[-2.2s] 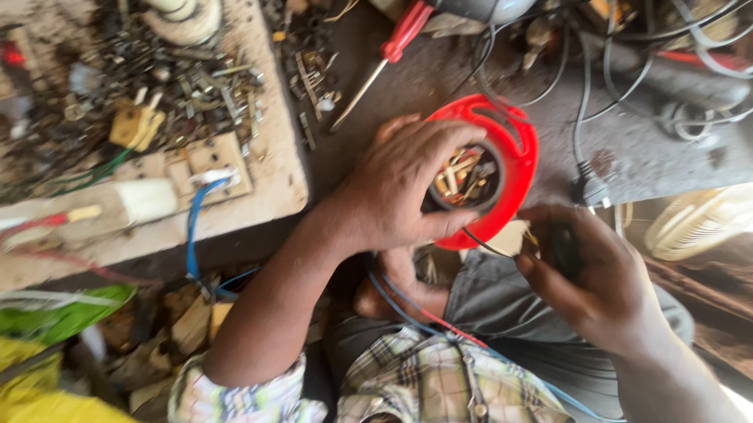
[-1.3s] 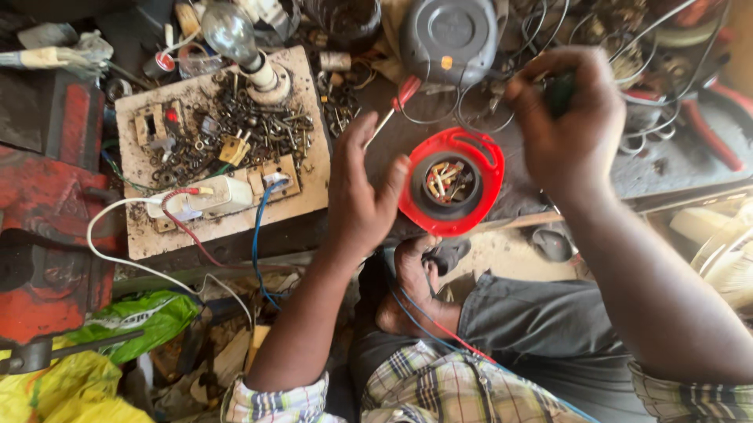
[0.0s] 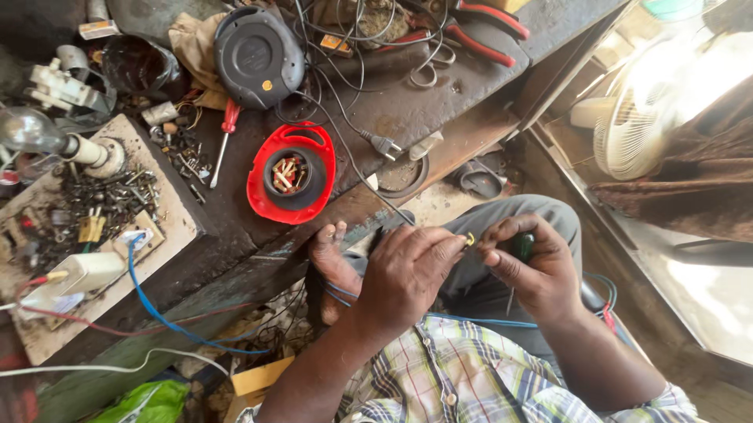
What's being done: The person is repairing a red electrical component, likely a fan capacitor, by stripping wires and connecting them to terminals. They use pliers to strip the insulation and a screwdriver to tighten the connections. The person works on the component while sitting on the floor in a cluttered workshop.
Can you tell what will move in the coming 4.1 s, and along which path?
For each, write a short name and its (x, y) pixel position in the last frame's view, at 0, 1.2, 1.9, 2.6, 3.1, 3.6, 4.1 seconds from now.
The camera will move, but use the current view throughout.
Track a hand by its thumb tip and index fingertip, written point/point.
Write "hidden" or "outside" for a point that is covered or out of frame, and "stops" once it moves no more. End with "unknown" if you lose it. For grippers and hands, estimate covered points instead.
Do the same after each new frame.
green-handled screwdriver: (522, 248) (513, 248) (501, 251) (491, 247) stops
black power cord with two-pin plug: (398, 211) (382, 209) (379, 211) (386, 211) (371, 206) (363, 208) (376, 207)
left hand: (457, 259)/(462, 233) (452, 251)/(453, 236) (451, 252)/(449, 241) (456, 255)/(448, 233) (444, 246)/(442, 230) (436, 239)/(434, 228) (450, 251)/(446, 237)
right hand: (492, 259)/(500, 241) (486, 259)/(490, 242) (476, 259)/(480, 248) (468, 253)/(470, 243) (490, 228)/(481, 232) (466, 237)/(477, 219) (465, 235)/(471, 226)

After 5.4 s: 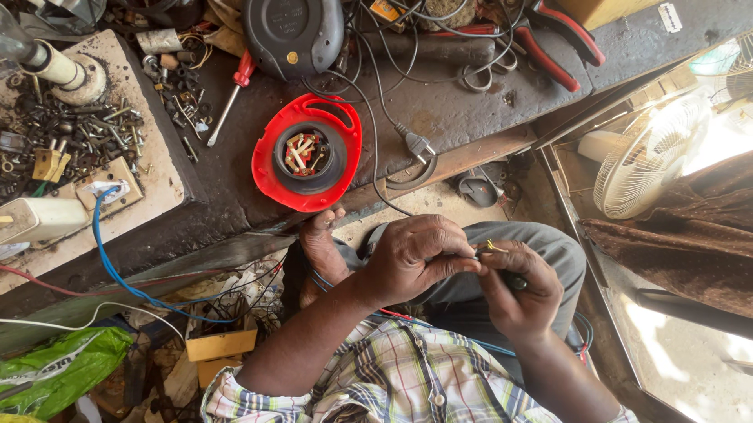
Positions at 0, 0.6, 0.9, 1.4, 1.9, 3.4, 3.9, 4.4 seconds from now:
green-handled screwdriver: (514, 282) (513, 264) (517, 265) (506, 270) hidden (496, 263) (525, 255) (513, 261)
black power cord with two-pin plug: (394, 207) (395, 212) (401, 209) (410, 204) (399, 197) (407, 193) (403, 198) (410, 188)
left hand: (475, 272)/(467, 251) (469, 275)/(468, 244) (456, 266)/(464, 251) (457, 259)/(462, 240) (459, 252)/(455, 243) (461, 276)/(463, 252) (464, 254)/(468, 237) (462, 251)/(463, 235)
right hand: (482, 266)/(486, 259) (482, 270)/(484, 257) (486, 270)/(491, 255) (468, 258)/(476, 243) (465, 249)/(479, 250) (487, 258)/(483, 258) (500, 250)/(504, 240) (474, 253)/(481, 241)

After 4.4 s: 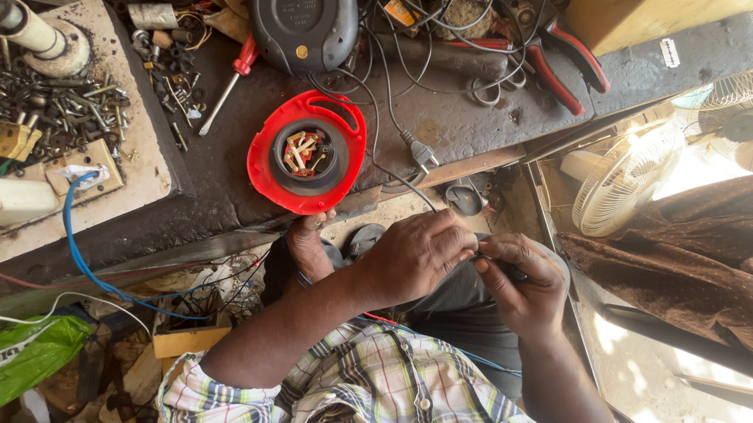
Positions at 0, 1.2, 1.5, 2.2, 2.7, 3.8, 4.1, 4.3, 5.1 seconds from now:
green-handled screwdriver: (515, 273) (522, 266) (523, 263) (526, 261) (533, 253) (539, 258) (531, 263) (526, 266) (541, 269)
black power cord with two-pin plug: (418, 192) (420, 192) (432, 187) (411, 197) (420, 191) (459, 184) (484, 192) (468, 176) (470, 184)
left hand: (467, 259)/(469, 243) (476, 269)/(483, 233) (476, 254)/(488, 223) (467, 248)/(476, 224) (475, 254)/(479, 242) (505, 229)/(509, 214) (502, 231)/(523, 213) (499, 237)/(512, 225) (495, 256)/(504, 241)
right hand: (477, 262)/(485, 250) (495, 254)/(498, 246) (494, 250)/(499, 244) (495, 248)/(520, 237) (501, 239)/(527, 237) (505, 238)/(511, 229) (508, 237)/(514, 225) (502, 246)/(512, 238) (519, 250)/(513, 240)

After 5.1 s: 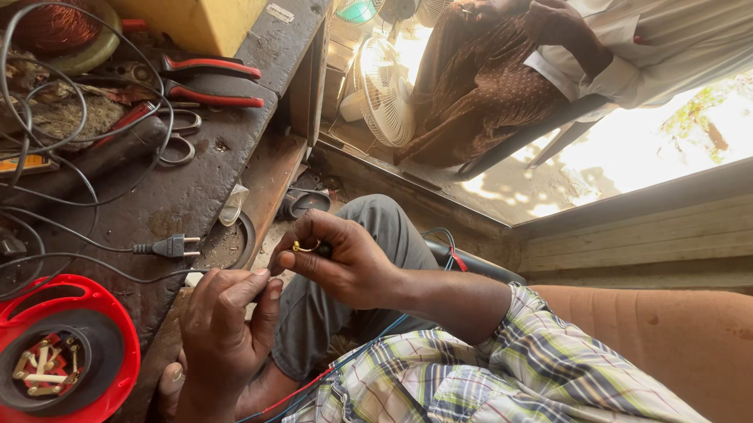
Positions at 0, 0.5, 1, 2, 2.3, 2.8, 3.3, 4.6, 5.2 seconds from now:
green-handled screwdriver: (322, 249) (322, 246) (324, 252) (307, 279) hidden hidden hidden hidden (321, 268)
black power cord with two-pin plug: (182, 273) (182, 278) (190, 283) (191, 279) (189, 287) (183, 292) (162, 285) (167, 280) (163, 278)
left hand: (281, 282)/(262, 274) (275, 294)/(259, 286) (266, 305)/(260, 279) (247, 312)/(233, 300) (253, 311)/(224, 305) (251, 313)/(240, 299) (253, 292)/(244, 279) (271, 296)/(262, 279) (266, 297)/(261, 277)
right hand: (288, 260)/(282, 254) (287, 257)/(284, 252) (291, 263)/(284, 256) (279, 322)/(257, 268) (263, 321)/(245, 298) (268, 321)/(252, 302) (276, 284)/(260, 248) (296, 274)/(290, 269) (300, 290)/(296, 277)

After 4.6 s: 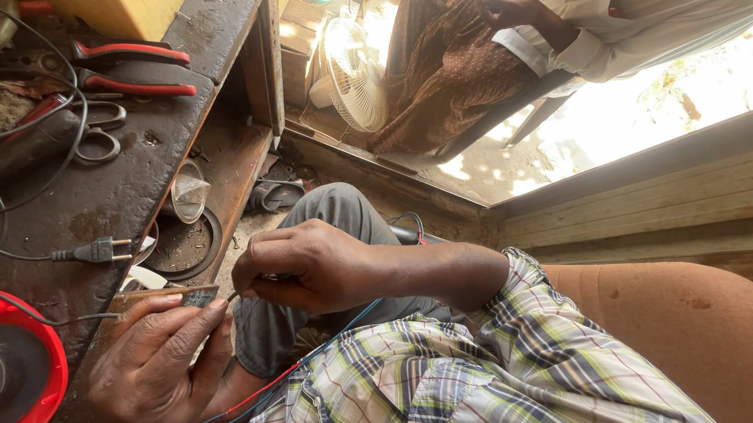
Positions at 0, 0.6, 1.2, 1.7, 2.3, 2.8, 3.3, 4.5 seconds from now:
green-handled screwdriver: hidden (283, 285) (298, 289) (304, 281) (305, 305) hidden hidden hidden
black power cord with two-pin plug: (100, 316) (96, 314) (104, 327) (100, 337) (109, 326) (104, 331) (98, 365) (101, 315)
left hand: (231, 316)/(219, 300) (226, 318)/(219, 297) (239, 347)/(231, 330) (246, 345)/(227, 340) (250, 344)/(233, 333) (254, 365)/(246, 355) (221, 363)/(210, 356) (218, 351)/(202, 338)
right hand: (255, 294)/(248, 290) (261, 311)/(255, 298) (268, 325)/(257, 318) (288, 321)/(261, 293) (278, 319)/(269, 310) (278, 292)/(258, 286) (274, 328)/(256, 339) (287, 302)/(303, 311)

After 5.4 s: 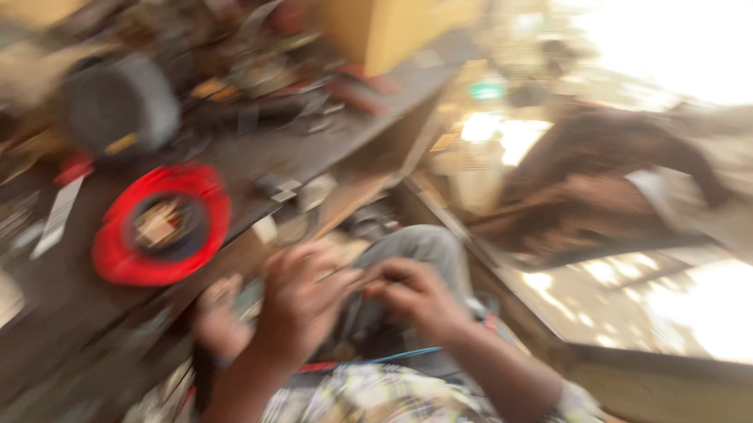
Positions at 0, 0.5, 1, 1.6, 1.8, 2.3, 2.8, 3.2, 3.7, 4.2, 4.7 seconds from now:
black power cord with two-pin plug: (305, 212) (305, 208) (325, 215) (333, 225) (317, 230) (324, 251) (335, 240) (342, 235) (342, 233) (339, 242) (338, 243)
left hand: (348, 291)/(350, 273) (347, 296)/(371, 276) (365, 284)/(381, 267) (362, 296)/(374, 281) (348, 298)/(350, 285) (337, 299)/(334, 292) (354, 287)/(356, 277) (359, 280)/(365, 268) (363, 291)/(363, 280) (356, 297)/(359, 283) (349, 297)/(351, 286)
right hand: (376, 293)/(369, 294) (394, 286)/(383, 288) (407, 274)/(403, 269) (416, 284)/(409, 279) (415, 285)/(409, 283) (404, 290)/(401, 282) (403, 292)/(400, 288) (403, 289)/(402, 283) (402, 284)/(399, 283) (398, 289)/(392, 284) (394, 289)/(390, 288)

